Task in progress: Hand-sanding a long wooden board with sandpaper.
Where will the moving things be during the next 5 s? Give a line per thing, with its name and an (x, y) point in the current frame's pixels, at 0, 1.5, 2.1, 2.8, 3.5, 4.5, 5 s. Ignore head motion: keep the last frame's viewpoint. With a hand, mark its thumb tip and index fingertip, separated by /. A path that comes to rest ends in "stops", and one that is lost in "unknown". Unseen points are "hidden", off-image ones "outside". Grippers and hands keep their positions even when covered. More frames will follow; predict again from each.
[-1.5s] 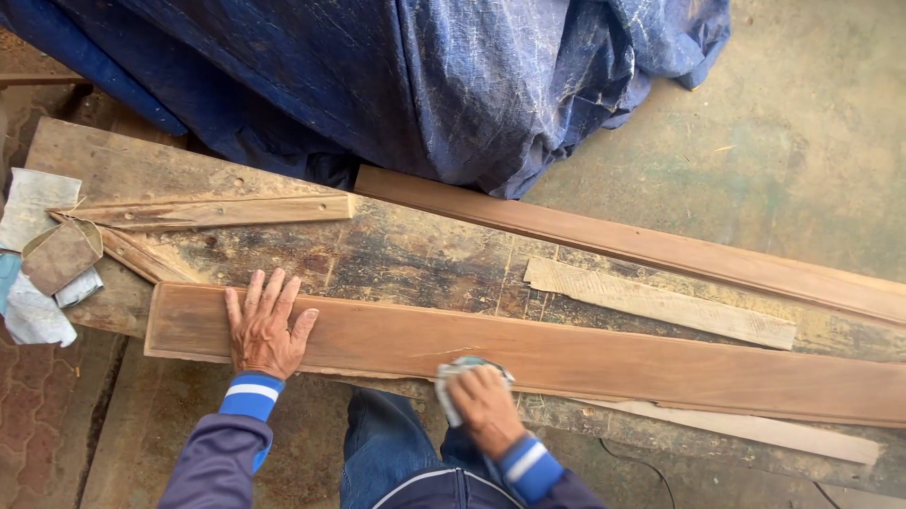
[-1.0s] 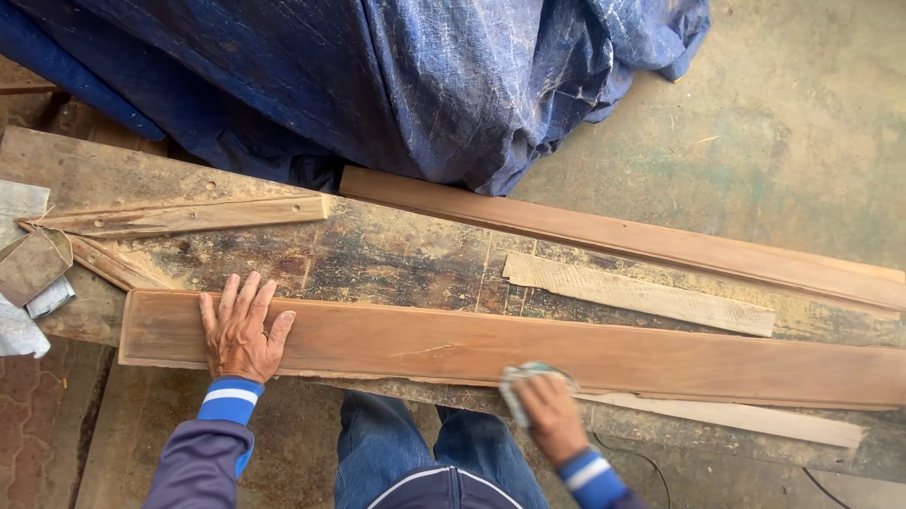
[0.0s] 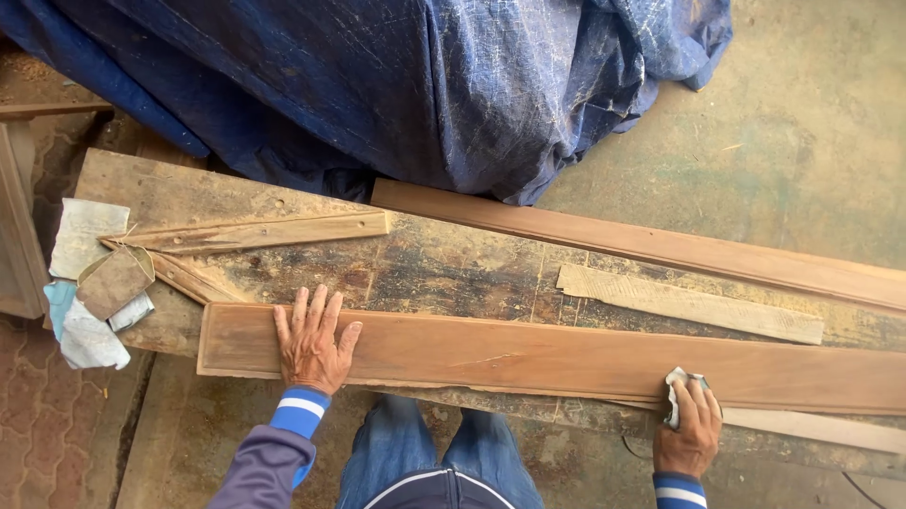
folded white and teal sandpaper: (685, 392) (431, 387) (486, 380) (510, 377) (273, 349) (384, 334) (314, 367)
left hand: (359, 325)/(337, 292) (235, 392)/(208, 335) (228, 391)/(201, 335) (225, 389)/(182, 351) (212, 385)/(173, 363) stops
right hand: (655, 398)/(662, 376) (424, 408)/(405, 383) (463, 398)/(450, 373) (483, 392)/(480, 360) (267, 381)/(245, 359) (377, 360)/(351, 331) (306, 399)/(277, 371)

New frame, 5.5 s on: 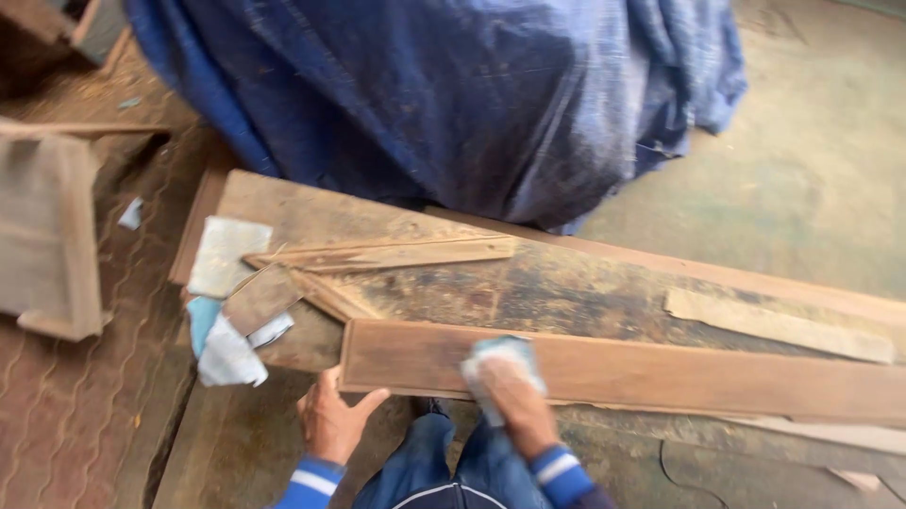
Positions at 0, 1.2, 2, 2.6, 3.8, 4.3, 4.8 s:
folded white and teal sandpaper: (504, 370) (782, 379) (800, 386) (760, 403) (710, 399) (704, 405) (754, 398)
left hand: (384, 392)/(342, 367) (553, 385)/(521, 330) (557, 388)/(530, 332) (559, 392)/(533, 331) (574, 386)/(550, 326) stops
right hand: (506, 398)/(490, 369) (763, 394)/(767, 370) (765, 400)/(774, 374) (745, 418)/(747, 392) (700, 416)/(701, 402) (678, 414)/(683, 397) (717, 409)/(722, 394)

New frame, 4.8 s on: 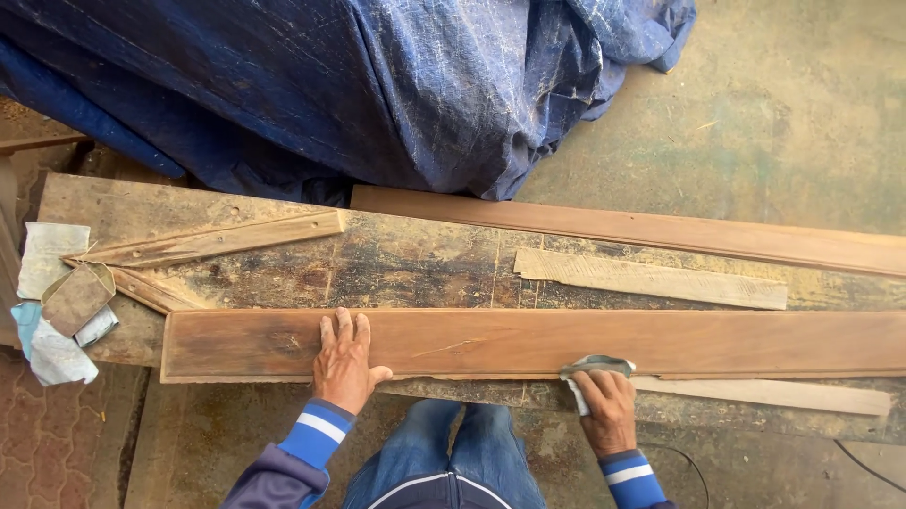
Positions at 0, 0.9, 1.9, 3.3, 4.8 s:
folded white and teal sandpaper: (596, 375) (595, 371) (605, 323) (532, 336) (567, 357)
right hand: (560, 388)/(562, 373) (582, 382)/(579, 366) (583, 334)/(588, 305) (505, 354)/(502, 327) (554, 371)/(551, 347)

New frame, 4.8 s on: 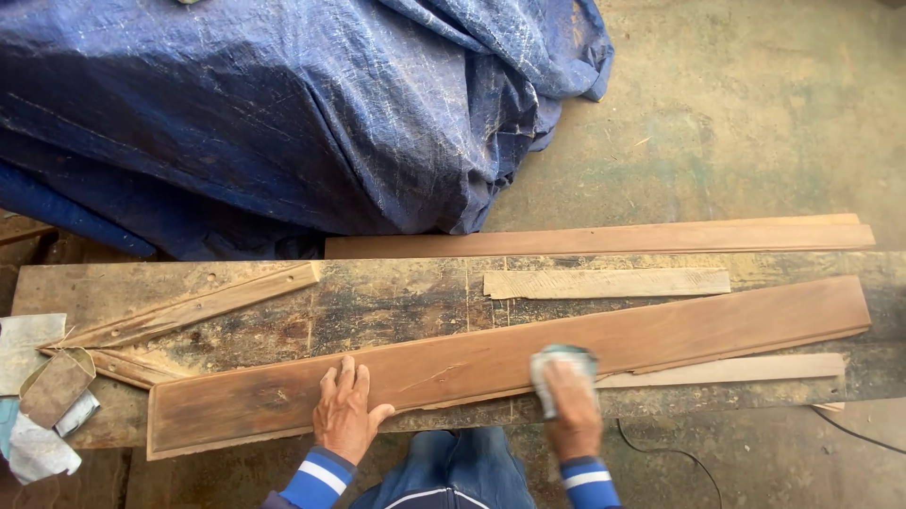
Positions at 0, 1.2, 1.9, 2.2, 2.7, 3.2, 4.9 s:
folded white and teal sandpaper: (563, 375) (764, 314) (842, 320) (716, 371) (678, 367) (660, 363) (752, 294)
left hand: (389, 410)/(362, 364) (559, 387)/(538, 345) (564, 396)/(535, 350) (567, 398)/(537, 352) (563, 393)/(534, 349) (556, 388)/(529, 345) unknown
right hand: (553, 390)/(547, 367) (747, 331)/(747, 305) (813, 336)/(811, 312) (720, 392)/(708, 362) (690, 378)/(687, 349) (665, 382)/(656, 350) (753, 315)/(756, 284)

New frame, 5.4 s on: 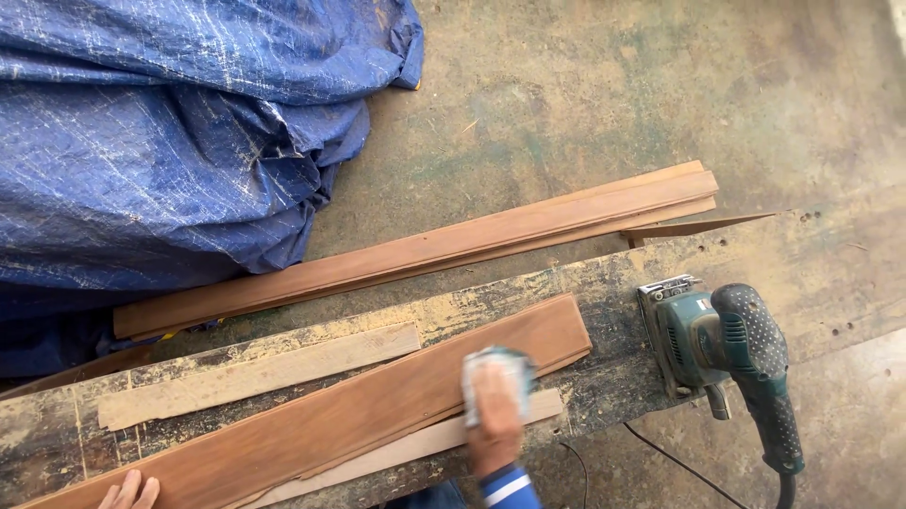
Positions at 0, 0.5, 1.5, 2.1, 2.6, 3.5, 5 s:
folded white and teal sandpaper: (497, 380) (517, 356) (556, 386) (463, 424) (444, 426) (466, 454) (508, 419)
left hand: (174, 494)/(158, 466) (193, 505)/(151, 471) outside/(140, 472) outside/(127, 469) outside/(130, 471) (227, 495)/(183, 443) (240, 493)/(194, 444)
right hand: (484, 393)/(482, 369) (495, 374)/(492, 345) (536, 402)/(529, 376) (435, 435)/(431, 413) (438, 454)/(419, 428) (460, 475)/(440, 460) (517, 436)/(498, 421)

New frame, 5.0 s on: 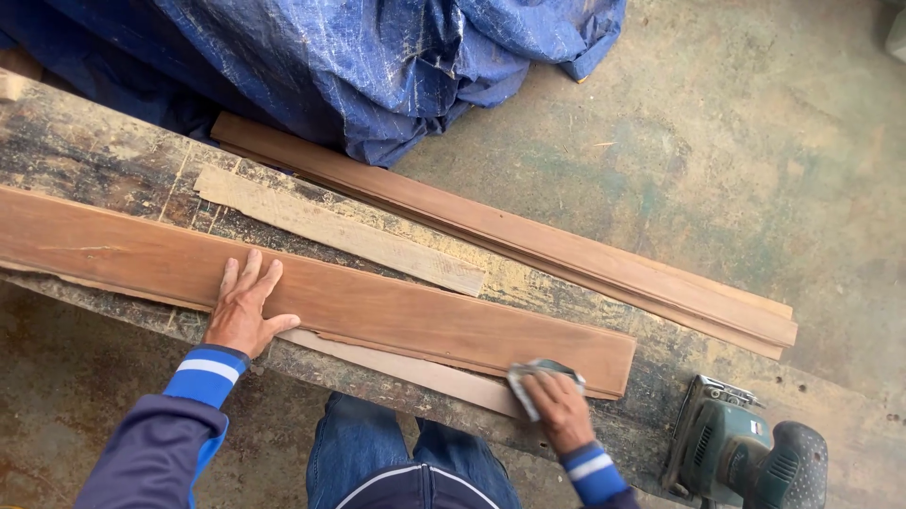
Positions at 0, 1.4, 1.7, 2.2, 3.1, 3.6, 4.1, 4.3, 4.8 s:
folded white and teal sandpaper: (542, 380) (404, 350) (355, 334) (456, 368) (446, 355) (495, 337) (547, 328) (413, 311) (518, 331)
left hand: (294, 322)/(276, 262) (299, 312)/(285, 250) (296, 311)/(285, 251) (296, 317)/(284, 257) (284, 328)/(267, 270) (255, 326)/(268, 262) (264, 309)/(274, 244) stops
right hand: (542, 399)/(533, 377) (393, 366)/(385, 345) (347, 355)/(339, 333) (457, 387)/(448, 366) (451, 383)/(446, 346) (474, 347)/(487, 326) (518, 329)/(527, 308) (411, 318)/(415, 296) (506, 338)/(517, 316)

